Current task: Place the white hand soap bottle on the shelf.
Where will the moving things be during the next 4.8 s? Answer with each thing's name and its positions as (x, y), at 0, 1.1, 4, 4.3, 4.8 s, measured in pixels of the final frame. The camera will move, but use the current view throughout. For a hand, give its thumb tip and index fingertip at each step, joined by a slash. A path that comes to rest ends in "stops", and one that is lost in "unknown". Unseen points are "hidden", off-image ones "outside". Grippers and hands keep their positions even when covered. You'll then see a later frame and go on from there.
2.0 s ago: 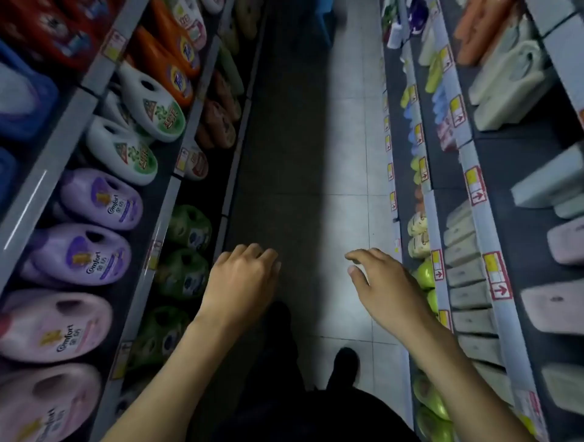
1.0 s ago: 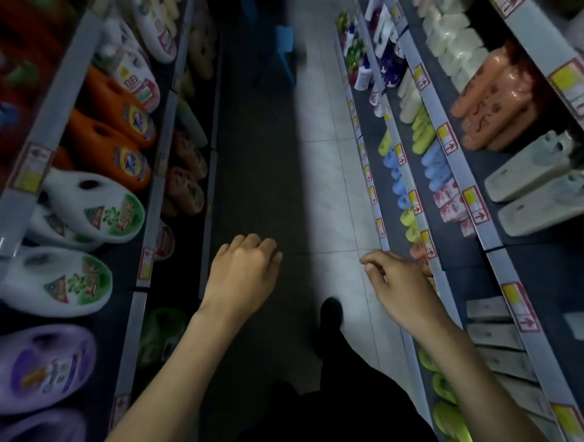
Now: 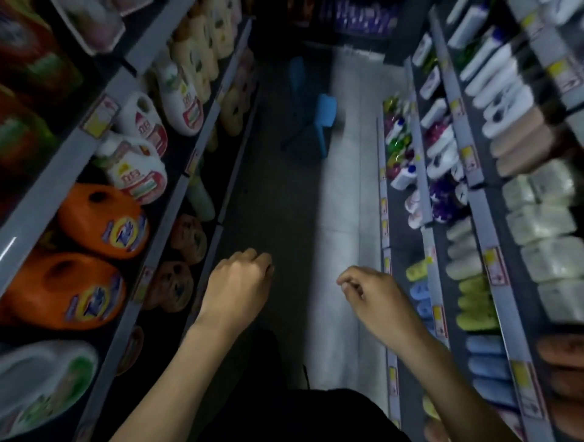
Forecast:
left hand: (269, 265)/(263, 269) (331, 49)/(335, 55) (396, 75)/(395, 78) (395, 57)/(396, 60) (407, 62)/(408, 64)
right hand: (346, 285)/(338, 285) (394, 69)/(388, 76) (392, 89)/(392, 90) (398, 69)/(399, 73) (412, 65)/(414, 67)

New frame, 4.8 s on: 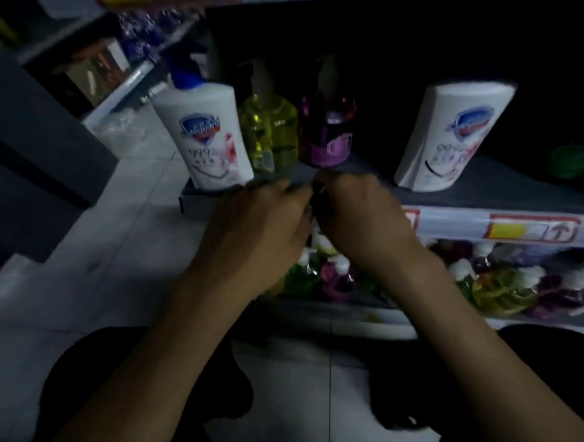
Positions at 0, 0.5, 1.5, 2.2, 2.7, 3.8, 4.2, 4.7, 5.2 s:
left hand: (312, 208)/(309, 209) outside outside outside unknown
right hand: (316, 193)/(314, 187) outside outside outside outside unknown

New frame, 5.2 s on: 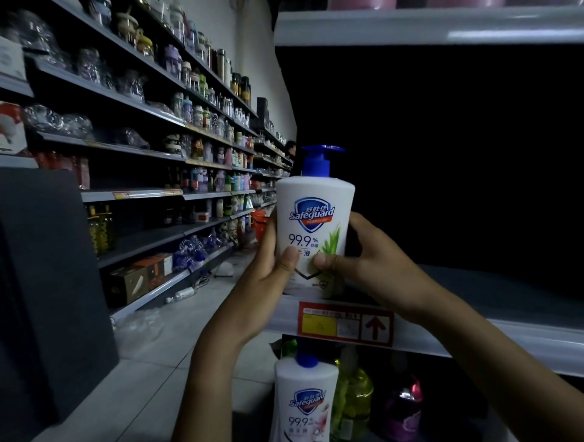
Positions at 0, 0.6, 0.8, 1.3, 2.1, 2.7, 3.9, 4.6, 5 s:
white soap bottle, green aloe label: (312, 231) (314, 230) (315, 231) (314, 224) (298, 234) (298, 234) (298, 234) (305, 228) (304, 225)
white soap bottle, pink label: (305, 400) (305, 400) (305, 400) (305, 400) (305, 401) (369, 427) (437, 233) (401, 236) (372, 232)
left hand: (295, 242)/(281, 201) (297, 248)/(299, 222) (298, 252)/(298, 225) (291, 248)/(301, 238) (298, 441)/(295, 401) outside/(355, 433) (413, 255)/(386, 207) (349, 261)/(274, 205) (346, 270)/(286, 234)
right hand: (311, 257)/(317, 219) (308, 274)/(316, 216) (308, 280)/(315, 218) (307, 280)/(317, 232) (332, 435)/(330, 387) outside/(388, 412) (447, 257)/(441, 234) (405, 276)/(410, 245) (374, 273)/(378, 244)

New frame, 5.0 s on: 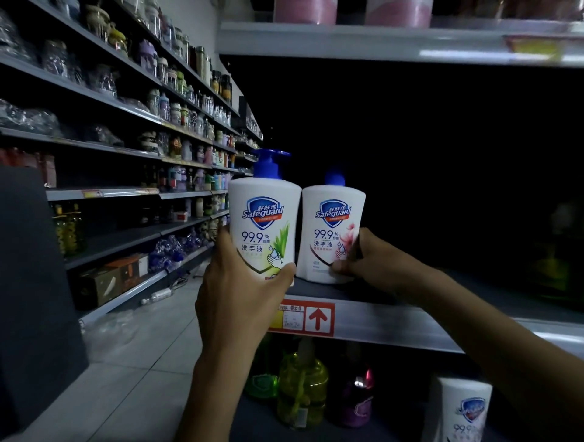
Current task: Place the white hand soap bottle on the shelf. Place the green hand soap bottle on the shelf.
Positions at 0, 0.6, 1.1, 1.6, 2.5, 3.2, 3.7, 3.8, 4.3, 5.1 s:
white soap bottle, green aloe label: (263, 224) (260, 250) stops
white soap bottle, pink label: (329, 231) (325, 252) stops
green pump soap bottle: (263, 374) (263, 374) (263, 374) (263, 374) (266, 366) (250, 404) (245, 407) stops
pink pump soap bottle: (353, 395) (353, 395) (353, 395) (387, 390) (411, 410) stops
yellow pump soap bottle: (302, 387) (302, 387) (302, 387) (343, 394) (354, 388) stops
left hand: (293, 266)/(238, 233) (274, 261)/(232, 234) (285, 381)/(273, 358) (340, 382)/(328, 383) (251, 361)/(255, 341) (260, 418)/(252, 372) (240, 393)/(239, 361) (234, 373)/(240, 366) (432, 410)/(441, 396) outside/(530, 412)
right hand: (326, 269)/(332, 242) (346, 248)/(359, 228) (348, 413)/(349, 375) (378, 409)/(374, 372) (281, 395)/(286, 363) (267, 429)/(276, 385) (289, 430)/(283, 403) (320, 425)/(311, 403) (535, 437)/(519, 416) outside

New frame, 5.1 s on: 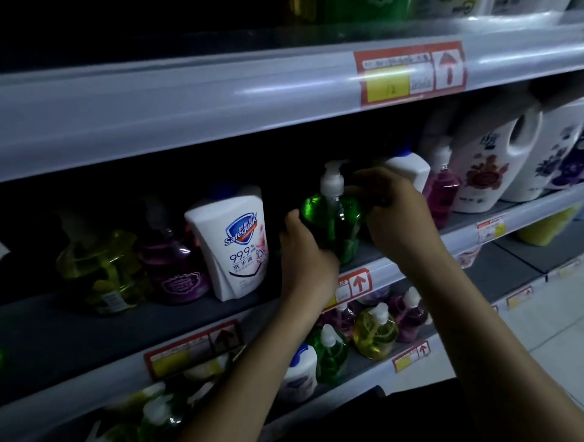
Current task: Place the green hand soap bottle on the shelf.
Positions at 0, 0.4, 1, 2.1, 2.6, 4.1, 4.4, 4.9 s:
green pump soap bottle: (332, 223) (335, 234) (176, 299) outside outside outside outside outside
left hand: (320, 247)/(310, 207) (325, 250)/(309, 210) (172, 316)/(150, 257) outside outside outside outside (58, 376)/(73, 381)
right hand: (376, 208)/(351, 172) (353, 256)/(351, 229) (185, 340)/(202, 286) (10, 378)/outside (29, 338)/(8, 270) outside (42, 314)/(17, 311) (163, 319)/(144, 328)

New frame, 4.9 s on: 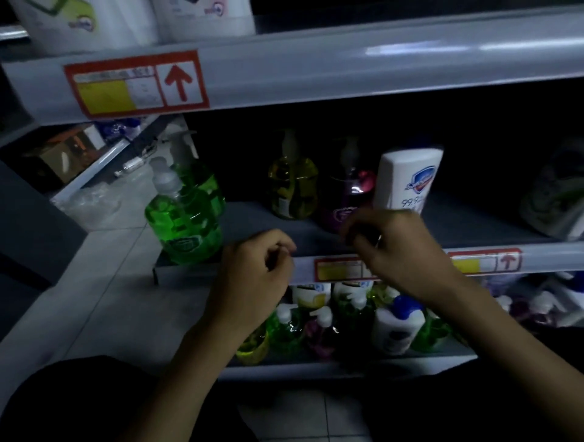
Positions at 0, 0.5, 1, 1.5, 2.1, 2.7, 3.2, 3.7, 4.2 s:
white soap bottle, green aloe label: (84, 24) (84, 24) (84, 24) (84, 24) outside outside outside stops
white soap bottle, pink label: (408, 182) (403, 194) (401, 191) outside outside outside outside stops
pink pump soap bottle: (349, 196) (349, 196) (349, 196) (349, 196) (349, 196) (349, 196) (349, 196) (355, 196) (363, 198)
white soap bottle, green aloe label: (557, 196) (557, 196) (557, 196) (557, 196) (557, 196) (557, 196) (557, 196) (557, 196) (583, 187)
left hand: (284, 248)/(294, 253) (384, 208)/(376, 182) (384, 214)/(386, 192) outside outside outside (291, 204)/(293, 203) (337, 213)/(341, 171) (432, 214)/(451, 190)
right hand: (355, 232)/(339, 234) (407, 218)/(418, 183) (412, 223)/(423, 184) outside outside outside (373, 174)/(363, 173) (365, 208)/(365, 177) outside

